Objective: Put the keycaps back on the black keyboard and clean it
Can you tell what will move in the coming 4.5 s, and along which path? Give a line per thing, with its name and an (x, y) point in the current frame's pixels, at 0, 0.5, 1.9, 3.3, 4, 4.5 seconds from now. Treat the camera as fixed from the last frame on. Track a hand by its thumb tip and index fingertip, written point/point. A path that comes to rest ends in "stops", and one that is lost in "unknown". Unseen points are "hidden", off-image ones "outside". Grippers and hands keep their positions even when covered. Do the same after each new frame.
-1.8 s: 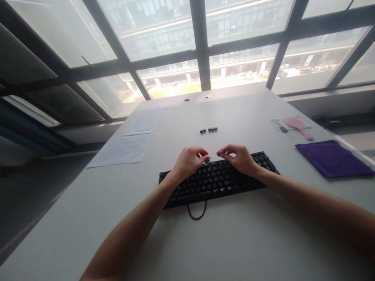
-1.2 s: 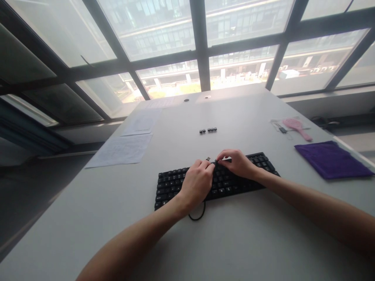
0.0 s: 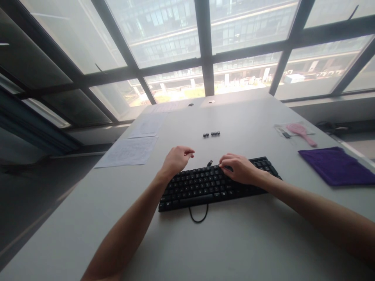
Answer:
black keycap: (204, 136) (204, 136) hidden (226, 165) hidden hidden
black keycap: (207, 135) (207, 135) (207, 131) (230, 164) hidden hidden
left hand: (191, 154)/(196, 152) (186, 153)/(191, 152) (202, 142)/(202, 142) (225, 165)/(227, 170) (224, 169)/(228, 171) (214, 150)/(219, 147)
right hand: (224, 169)/(221, 172) (225, 166)/(222, 169) (207, 131)/(206, 131) (231, 164)/(229, 168) (231, 166)/(228, 170) (228, 151)/(227, 154)

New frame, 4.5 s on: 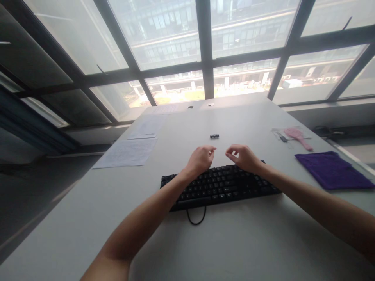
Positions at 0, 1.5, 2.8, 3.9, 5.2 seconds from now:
black keycap: (212, 137) (236, 164) (238, 164) hidden hidden
black keycap: (214, 137) (240, 163) hidden hidden hidden
black keycap: (217, 137) hidden (245, 159) (240, 164) hidden
left hand: (213, 152)/(218, 150) (234, 165)/(236, 165) (235, 165)/(239, 167) stops
right hand: (226, 153)/(225, 156) (239, 163)/(238, 164) (243, 159)/(243, 161) (244, 164)/(241, 165) (251, 164)/(245, 167)

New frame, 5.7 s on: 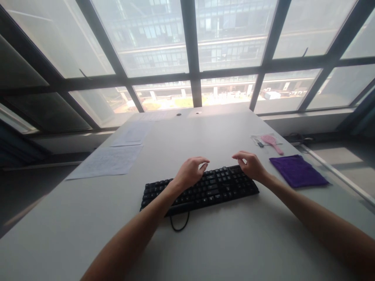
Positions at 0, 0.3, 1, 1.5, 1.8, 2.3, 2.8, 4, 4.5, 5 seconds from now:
black keyboard: (200, 191) (200, 191) (199, 192) (204, 196) (208, 193) (212, 191) (217, 167) (206, 180) (218, 174) (221, 139)
left hand: (207, 164)/(212, 163) (172, 163)/(174, 159) (153, 217)/(145, 196) (157, 224)/(149, 200) (163, 225)/(157, 199) (178, 226)/(169, 198) (188, 181)/(180, 160) (188, 243)/(183, 209) (205, 241)/(208, 211) (216, 163)/(206, 152)
right hand: (238, 159)/(232, 160) (245, 163)/(238, 160) (245, 187)/(244, 174) (248, 192)/(248, 178) (251, 191)/(252, 177) (253, 193)/(253, 177) (256, 180)/(256, 169) (236, 154)/(234, 147) (228, 164)/(229, 152) (226, 140)/(229, 134)

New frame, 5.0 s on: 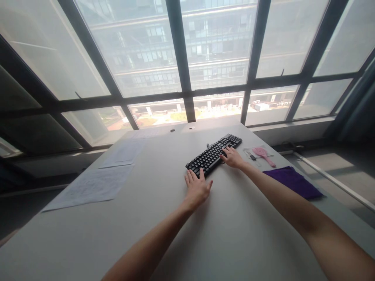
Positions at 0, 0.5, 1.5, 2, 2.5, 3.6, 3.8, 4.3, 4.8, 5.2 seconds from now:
black keyboard: (214, 155) (221, 146) (220, 150) stops
purple cloth: (294, 183) (294, 183) (293, 183) (232, 183) (133, 239) outside (67, 256) (156, 261) (161, 257) (172, 246)
left hand: (211, 180)/(200, 168) (202, 161)/(195, 151) (183, 243)/(187, 219) (164, 265)/(176, 249) (134, 276)/(146, 261) outside (115, 243)/(108, 224) (133, 260)/(141, 253) (153, 236)/(155, 238) (161, 233)/(161, 237)
right hand: (220, 155)/(223, 148) (220, 155)/(225, 147) (269, 188)/(277, 180) (222, 182)/(224, 172) (128, 273)/(118, 246) (198, 219)/(194, 214) (197, 222)/(192, 220) (173, 250)/(164, 250) (175, 253)/(166, 253) (186, 244)/(183, 243)

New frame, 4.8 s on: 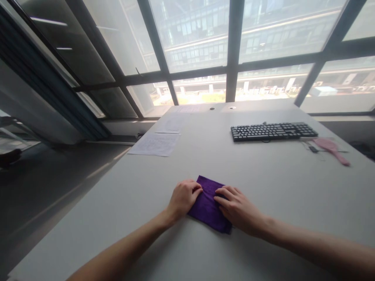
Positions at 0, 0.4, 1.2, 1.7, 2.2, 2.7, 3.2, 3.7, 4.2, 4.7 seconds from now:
purple cloth: (210, 204) (217, 200) outside (254, 208) outside (299, 183) (326, 188) (361, 194) (304, 187) (307, 185)
left hand: (202, 188)/(203, 190) (208, 188)/(207, 191) (223, 175)/(226, 174) (220, 172)/(224, 172) (218, 170)/(219, 169) (244, 208)/(252, 213) (221, 187)/(229, 187) (229, 184)/(235, 187) (245, 183)/(251, 183) (321, 190)/(322, 177)
right hand: (221, 205)/(214, 203) (230, 202)/(227, 201) (342, 184)/(346, 175) (240, 218)/(237, 193) outside/(368, 224) (277, 179)/(277, 168) unknown

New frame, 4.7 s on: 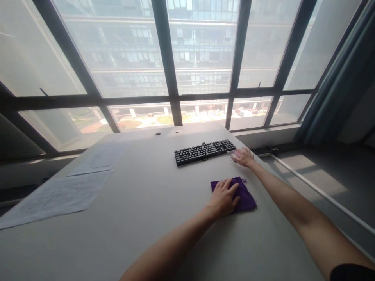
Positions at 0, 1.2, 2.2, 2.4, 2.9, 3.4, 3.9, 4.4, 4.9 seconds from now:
purple cloth: (234, 195) (251, 188) (250, 189) (219, 198) (128, 238) (113, 248) stops
pink brush: (249, 154) (249, 154) (245, 157) (237, 163) (186, 199) (183, 208) (185, 211) (144, 230) (120, 242)
white wipe: (236, 154) (236, 154) (234, 156) (228, 163) (177, 201) (176, 203) (181, 203) (140, 219) (132, 227)
black wire keycap puller: (235, 160) (235, 160) (235, 160) (230, 167) (176, 215) (173, 220) (172, 212) (121, 236) hidden
left hand: (240, 197)/(240, 185) (178, 202)/(178, 189) (255, 213)/(256, 199) (217, 225)/(222, 209) (126, 255)/(130, 251) (169, 211)/(167, 211) (178, 212)/(179, 213) (130, 221)/(133, 222) (138, 250)/(143, 224)
right hand: (232, 157)/(236, 150) (196, 195)/(196, 182) (235, 161)/(234, 153) (229, 169)/(228, 159) (177, 215)/(179, 194) (189, 186)/(194, 178) (185, 199)/(189, 186) (154, 212)/(161, 201) (146, 222)/(148, 208)

